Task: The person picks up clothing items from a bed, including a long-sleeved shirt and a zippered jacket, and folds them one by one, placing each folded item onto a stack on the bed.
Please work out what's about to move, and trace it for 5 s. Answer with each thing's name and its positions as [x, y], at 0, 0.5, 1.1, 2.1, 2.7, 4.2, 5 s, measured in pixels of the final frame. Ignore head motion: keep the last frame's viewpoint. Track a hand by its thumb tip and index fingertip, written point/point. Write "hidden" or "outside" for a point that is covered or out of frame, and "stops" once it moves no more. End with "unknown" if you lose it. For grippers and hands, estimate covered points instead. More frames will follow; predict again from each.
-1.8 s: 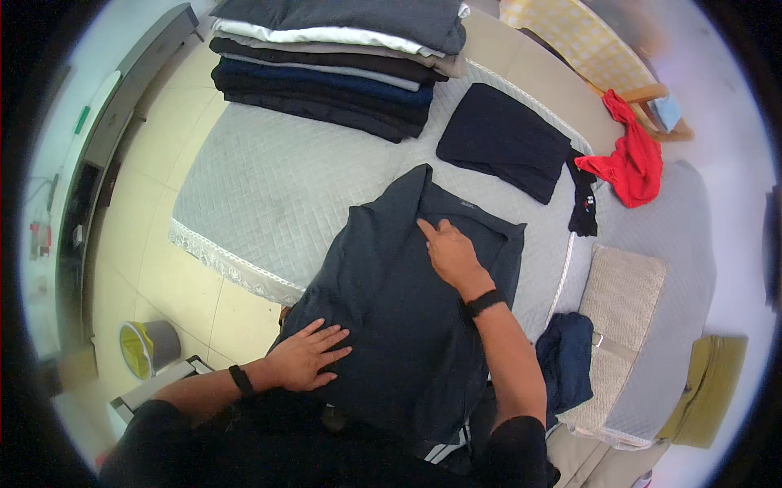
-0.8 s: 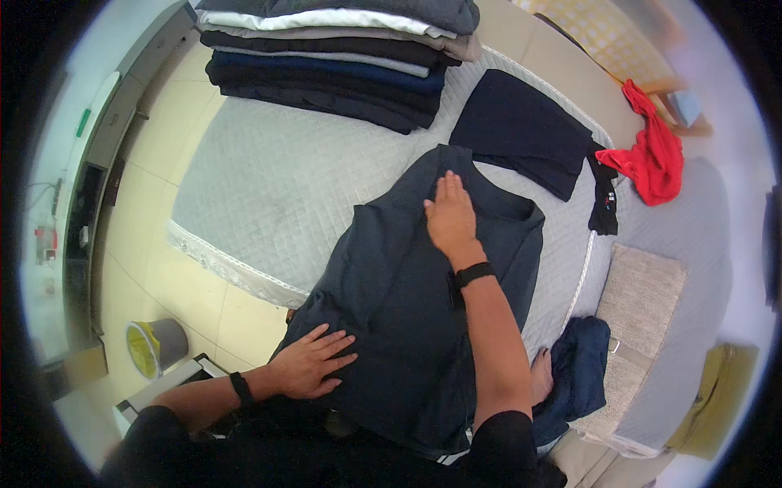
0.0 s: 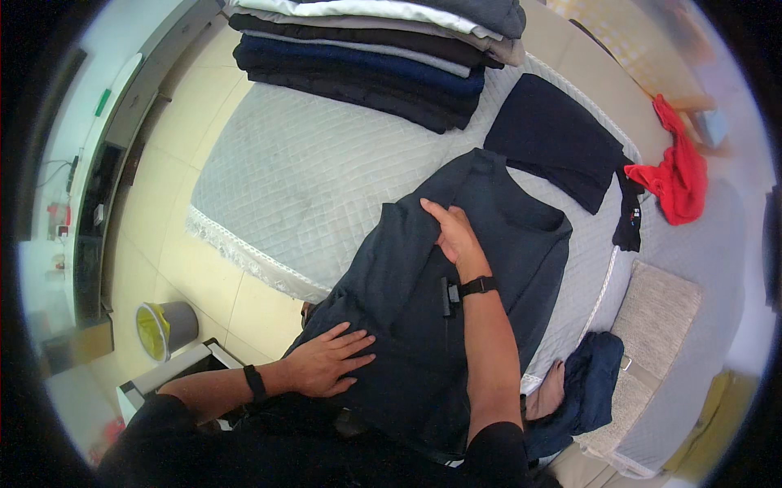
dark gray long-sleeved shirt: [437, 293] [438, 291] [443, 285] [455, 320] [446, 320] [436, 364] [487, 278]
right hand: [423, 200]/[421, 208] [449, 191]/[429, 190] [442, 194]/[450, 191] [437, 447]/[447, 423] [453, 434]/[453, 416] [459, 471]/[451, 455] [599, 325]/[603, 307]

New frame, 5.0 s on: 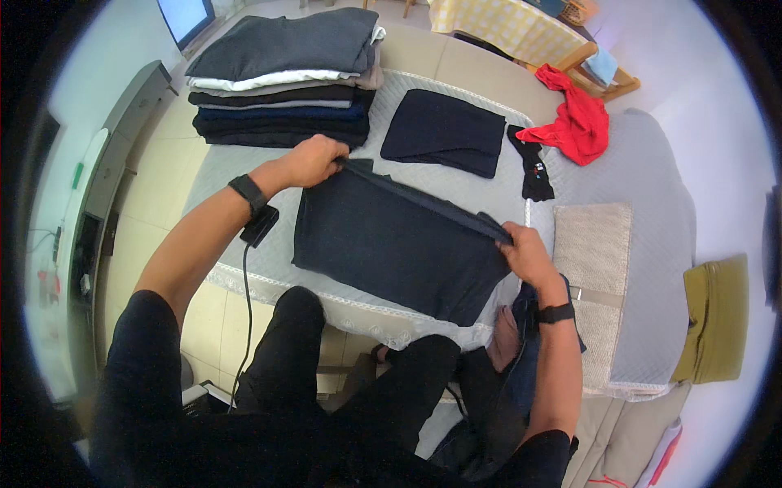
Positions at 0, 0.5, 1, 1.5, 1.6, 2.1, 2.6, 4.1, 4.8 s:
left hand: [336, 169]/[339, 162] [334, 204]/[325, 175] [336, 242]/[340, 216] [332, 241]/[340, 217] [330, 241]/[338, 217] [331, 240]/[339, 217] [309, 249]/[298, 230] [306, 247]/[299, 246] [302, 257]/[297, 251]
right hand: [502, 247]/[500, 232] [468, 250]/[484, 229] [448, 286]/[460, 262] [476, 268]/[487, 269] [470, 269]/[481, 278] [470, 310]/[472, 312] [476, 313]/[477, 313] [478, 309]/[476, 309] [467, 318]/[467, 322]

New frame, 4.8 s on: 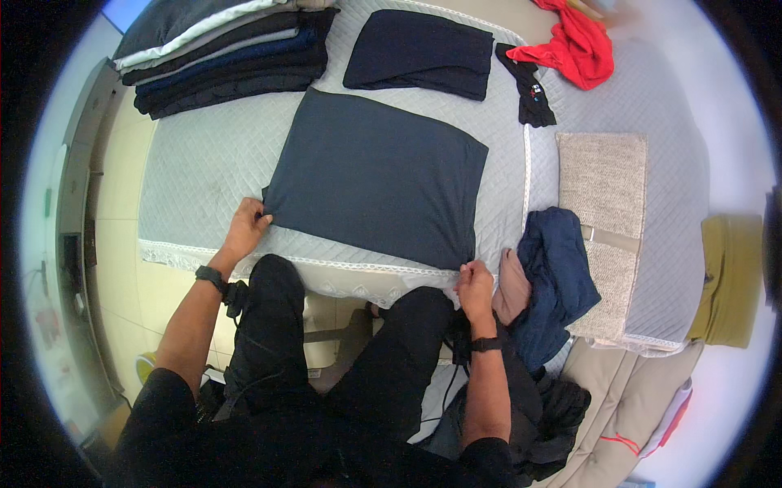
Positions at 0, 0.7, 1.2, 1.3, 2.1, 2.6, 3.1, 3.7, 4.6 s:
dark gray long-sleeved shirt: [378, 178] [373, 179] [374, 177] [377, 177] [376, 179] [378, 177] [369, 177] [305, 194] outside
left hand: [268, 218]/[261, 213] [270, 202]/[262, 203] [282, 195]/[276, 191] [284, 192]/[278, 188] [278, 194]/[276, 194] [280, 192]/[276, 191] [253, 159]/[251, 144] [95, 150]/[113, 143] [75, 392]/[94, 396]
right hand: [464, 265]/[464, 268] [463, 250]/[482, 248] [455, 228]/[463, 240] [463, 225]/[468, 236] [482, 187]/[484, 193] [449, 239]/[454, 239] [477, 227]/[481, 211] [540, 251]/[523, 211] unknown

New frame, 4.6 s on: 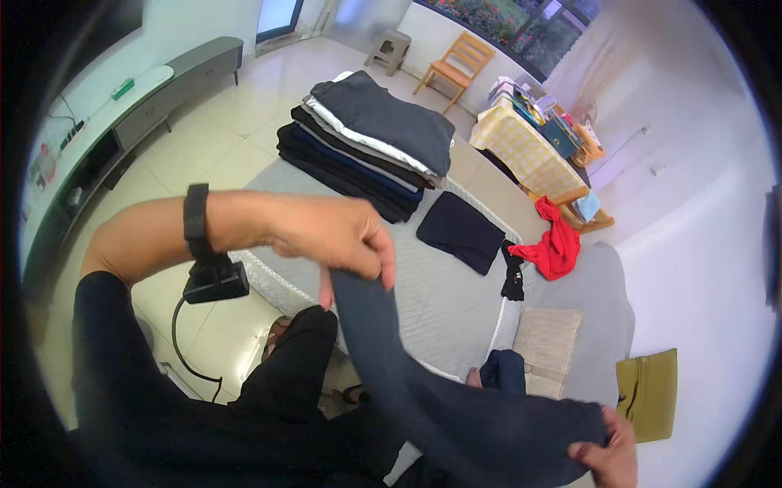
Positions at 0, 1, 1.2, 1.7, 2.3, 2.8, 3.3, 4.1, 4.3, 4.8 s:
dark gray long-sleeved shirt: [446, 415] [459, 111] [465, 81] [391, 121] [392, 121] [388, 123] [381, 126] [379, 133] stops
left hand: [376, 280]/[385, 291] [398, 30]/[397, 38] [395, 9]/[396, 15] [320, 90]/[323, 91] [327, 86]/[321, 80] [361, 85]/[344, 83] [344, 83]/[337, 83] [341, 94]/[347, 87] stops
right hand: [570, 450]/[574, 412] [539, 119]/[532, 117] [531, 93]/[527, 92] [437, 157]/[437, 157] [436, 166]/[439, 167] [411, 126]/[421, 111] [401, 142]/[416, 128] [404, 145]/[421, 133] stops

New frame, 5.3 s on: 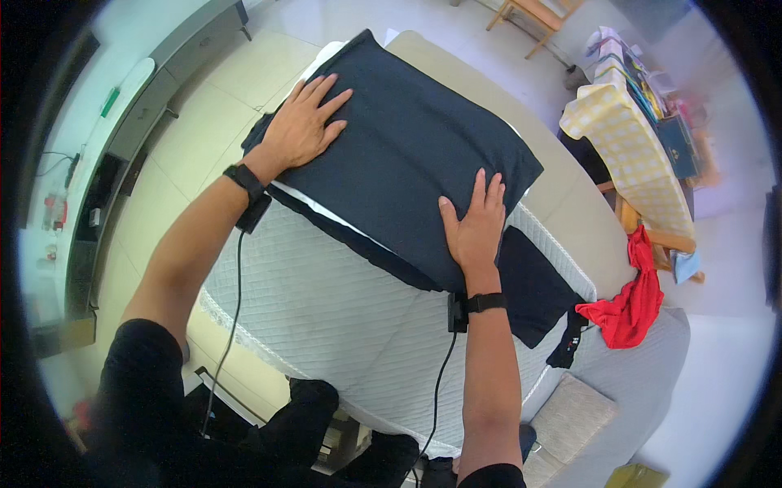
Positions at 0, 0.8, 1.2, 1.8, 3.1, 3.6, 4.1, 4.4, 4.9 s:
black zippered jacket: hidden hidden hidden hidden hidden [437, 459] [437, 459] [437, 459] outside
left hand: [346, 119]/[357, 85] [339, 130]/[340, 96] [342, 128]/[341, 96] [335, 127]/[335, 94] [358, 148]/[356, 115] [302, 288]/[291, 254] [337, 436]/[345, 424] [335, 435]/[343, 427] [339, 440]/[347, 433]
right hand: [444, 199]/[484, 170] [447, 223]/[478, 182] [472, 198]/[491, 161] [455, 170]/[482, 134] [465, 280]/[491, 243] [439, 455]/[465, 437] outside outside outside

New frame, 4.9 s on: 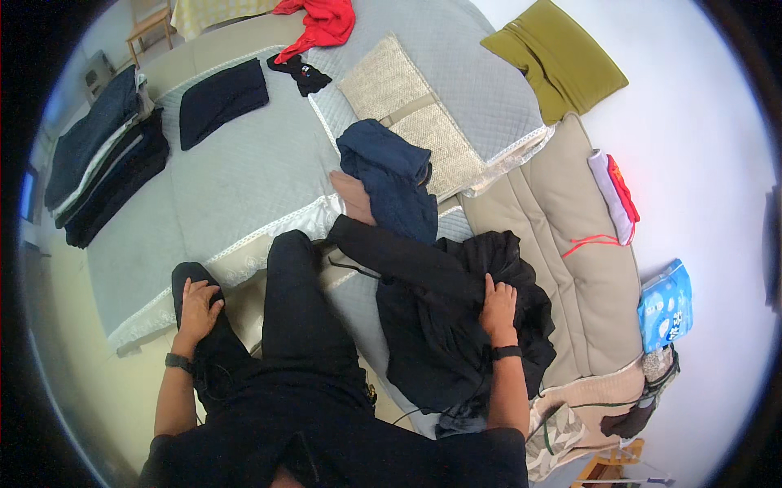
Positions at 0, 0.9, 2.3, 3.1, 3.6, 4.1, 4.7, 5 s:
black zippered jacket: [474, 283] [513, 259] [211, 311] [221, 316] [210, 328] [209, 326] [190, 343] [175, 328]
left hand: [219, 303]/[215, 289] [218, 292]/[215, 280] [145, 266]/[168, 253] [166, 294]/[173, 282] [159, 306]/[169, 291] [110, 318]/[118, 308] [102, 341]/[109, 331] [82, 325]/[89, 318]
right hand: [490, 301]/[489, 277] [600, 237]/[610, 201] [321, 347]/[265, 350] [336, 349]/[304, 340] [238, 291]/[221, 256] [339, 273]/[329, 264] [252, 272]/[235, 266] [314, 289]/[309, 279]

